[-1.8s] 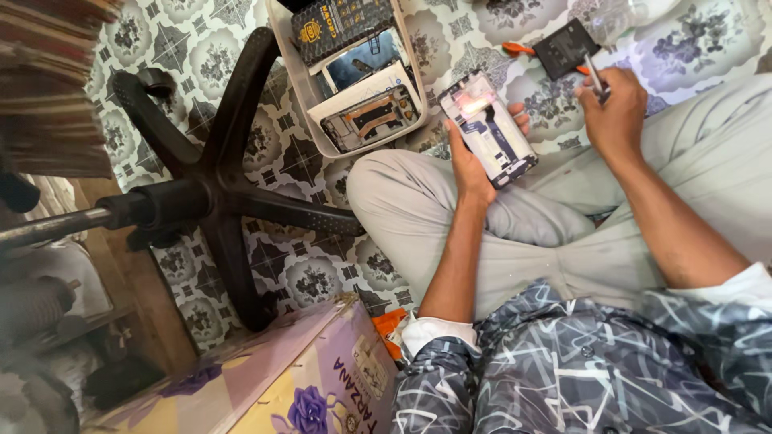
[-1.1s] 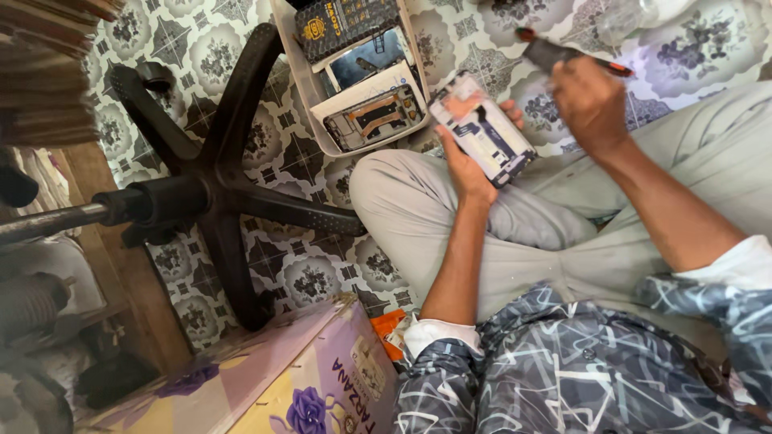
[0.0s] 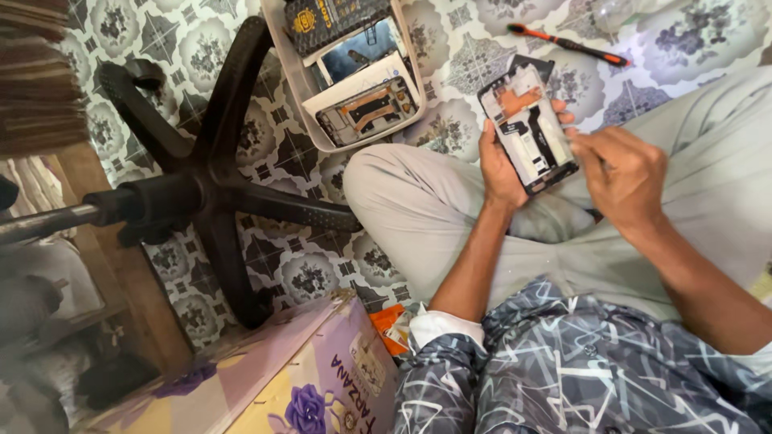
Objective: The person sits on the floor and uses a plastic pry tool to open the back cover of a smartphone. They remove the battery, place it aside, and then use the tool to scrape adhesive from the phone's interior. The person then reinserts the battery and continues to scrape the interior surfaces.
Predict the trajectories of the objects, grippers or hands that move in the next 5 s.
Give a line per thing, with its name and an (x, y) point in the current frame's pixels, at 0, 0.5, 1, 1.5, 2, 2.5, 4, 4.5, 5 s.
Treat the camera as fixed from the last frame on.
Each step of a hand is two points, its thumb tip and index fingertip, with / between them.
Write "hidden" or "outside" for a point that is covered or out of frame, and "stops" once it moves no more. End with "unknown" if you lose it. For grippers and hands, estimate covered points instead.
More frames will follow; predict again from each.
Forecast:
thin metal pry tool: (572, 140) (530, 134) (548, 125) (536, 159) (526, 190) (531, 189) (571, 137) (557, 113) (553, 137)
left hand: (485, 120)/(540, 99) (488, 123)/(547, 110) (484, 127)/(551, 115) (482, 122)/(545, 109) (479, 121)/(544, 110) (477, 118)/(542, 108) (487, 124)/(549, 112) (487, 123)/(544, 113) (478, 131)/(536, 115)
right hand: (579, 145)/(578, 138) (562, 153)/(552, 141) (561, 144)/(554, 136) (551, 165)/(536, 149) (562, 205)/(539, 181) (571, 205)/(550, 184) (592, 148)/(581, 134) (581, 148)/(574, 133) (571, 153)/(565, 140)

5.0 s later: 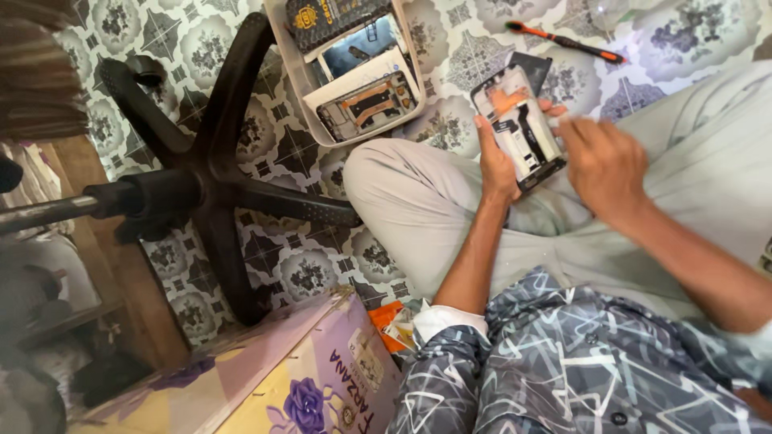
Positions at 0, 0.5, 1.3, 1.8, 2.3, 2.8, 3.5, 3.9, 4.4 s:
opened smartphone frame: (519, 129) (527, 121) (514, 118) (518, 117) (514, 109) (518, 120) stops
thin metal pry tool: (551, 121) hidden hidden (520, 122) (506, 119) (516, 145) (530, 179) (545, 159) (563, 147)
right hand: (568, 137)/(563, 123) (568, 125)/(560, 123) (547, 135)/(538, 123) (542, 140)/(533, 123) (534, 146)/(522, 130) (552, 183)/(533, 159) (567, 196)/(545, 175) (567, 183)/(555, 167) (576, 178)/(567, 157)

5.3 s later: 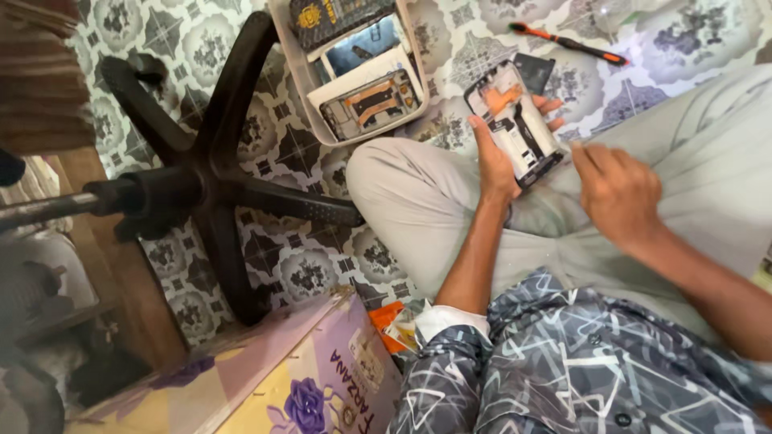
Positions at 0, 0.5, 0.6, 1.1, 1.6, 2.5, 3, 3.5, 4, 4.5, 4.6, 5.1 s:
thin metal pry tool: (564, 149) (554, 111) (552, 103) hidden hidden (527, 169) (537, 167) (561, 157) (556, 114) (560, 138) (554, 105) (557, 107)
left hand: (470, 116)/(544, 96) (486, 116)/(536, 106) (490, 123)/(521, 107) (483, 120)/(540, 106) (480, 118)/(536, 101) (462, 114)/(530, 91) (461, 118)/(530, 98) (456, 123)/(518, 89) (470, 119)/(532, 95) (475, 116)/(526, 93) (483, 115)/(531, 101) (457, 121)/(504, 94)
right hand: (590, 160)/(577, 140) (573, 132)/(565, 117) (571, 135)/(566, 124) (541, 147)/(533, 132) (537, 145)/(525, 131) (562, 186)/(548, 171) (570, 173)/(558, 159) (591, 171)/(578, 156) (578, 139)/(571, 132) (575, 139)/(570, 129) (572, 135)/(565, 120) (580, 111)/(572, 106)

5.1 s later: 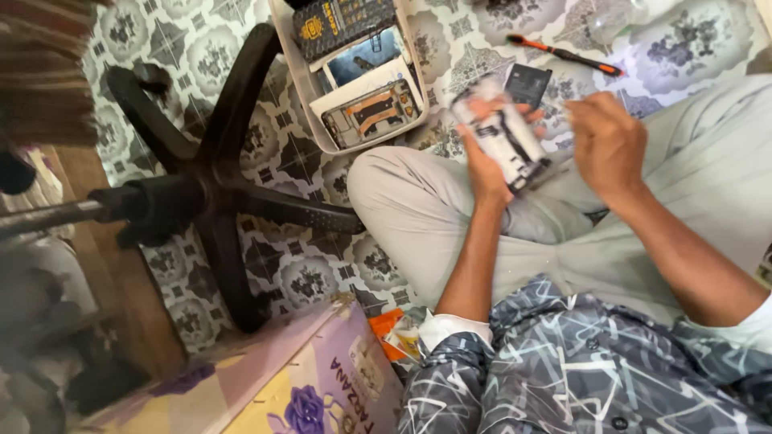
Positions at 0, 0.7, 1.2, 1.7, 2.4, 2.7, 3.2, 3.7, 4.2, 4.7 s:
opened smartphone frame: (501, 135) (475, 121) (480, 116) (481, 116) (476, 123) (475, 121) (485, 121) (491, 128) stops
thin metal pry tool: (557, 112) (571, 116) (580, 119) stops
orange and black toothbrush: (564, 54) (579, 60) (584, 152) (565, 184) (566, 178) (562, 165) (532, 185) (523, 169) (528, 152) (528, 141)
left hand: (457, 124)/(505, 98) (425, 129)/(466, 88) (432, 121)/(477, 82) (431, 125)/(473, 85) (425, 129)/(466, 90) (426, 129)/(469, 84) (431, 132)/(480, 87) (439, 128)/(493, 84) (441, 126)/(492, 87) (433, 128)/(486, 86)
right hand: (580, 116)/(572, 111) (596, 71)/(594, 70) (602, 169)/(597, 159) (590, 203)/(582, 194) (592, 196)/(580, 189) (582, 186)/(576, 187) (560, 198)/(548, 175) (554, 181)/(542, 164) (555, 174)/(543, 153) (541, 167)/(535, 149)

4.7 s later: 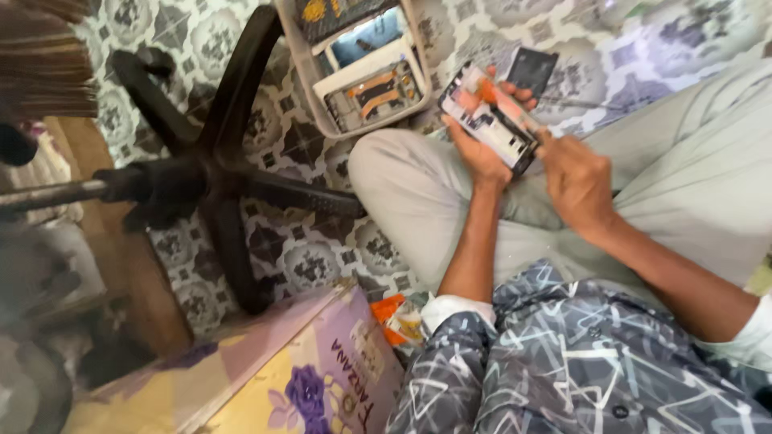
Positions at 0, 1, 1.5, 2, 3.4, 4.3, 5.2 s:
opened smartphone frame: (490, 118) (508, 117) (502, 126) (503, 128) (504, 122) stops
orange and black toothbrush: (526, 125) (512, 139) (522, 138) (532, 113) (545, 129) (544, 144) (544, 174)
left hand: (435, 118)/(488, 75) (454, 117)/(514, 91) (458, 119)/(514, 94) (457, 120)/(507, 95) (449, 120)/(517, 101) (450, 118)/(516, 98) (460, 114)/(510, 92)
right hand: (543, 155)/(536, 138) (541, 156)/(528, 131) (544, 149)/(535, 148) (551, 148)/(537, 120) (560, 160)/(548, 141) (566, 167)/(553, 148) (566, 191)/(547, 161)

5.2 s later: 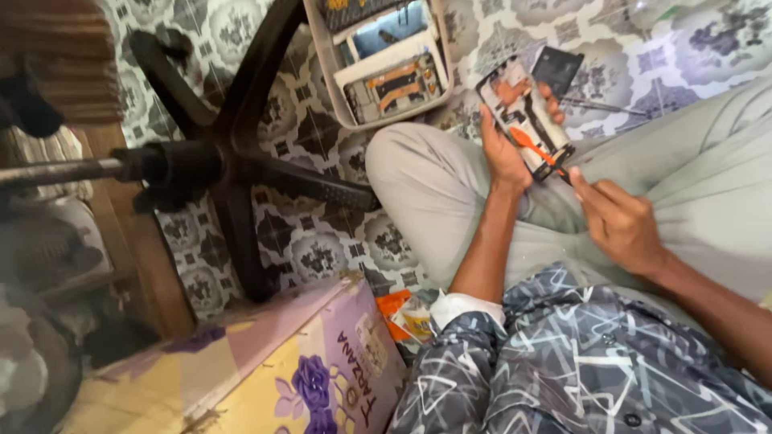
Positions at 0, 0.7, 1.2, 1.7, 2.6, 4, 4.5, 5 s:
opened smartphone frame: (525, 118) (527, 118) (518, 114) (497, 114) (495, 118) (535, 115) (539, 122) (545, 127)
orange and black toothbrush: (562, 174) (541, 121) (552, 155) (572, 202) (594, 177) (589, 127) (588, 112) (596, 127)
left hand: (478, 109)/(531, 89) (485, 104)/(539, 90) (476, 106)/(526, 93) (444, 121)/(486, 88) (441, 122)/(490, 87) (479, 103)/(542, 82) (491, 104)/(544, 89) (499, 106)/(546, 94)
right hand: (584, 191)/(566, 161) (569, 161)/(558, 133) (585, 194)/(568, 163) (609, 222)/(586, 196) (614, 204)/(603, 178) (612, 158)/(604, 130) (608, 145)/(605, 116) (615, 144)/(612, 116)

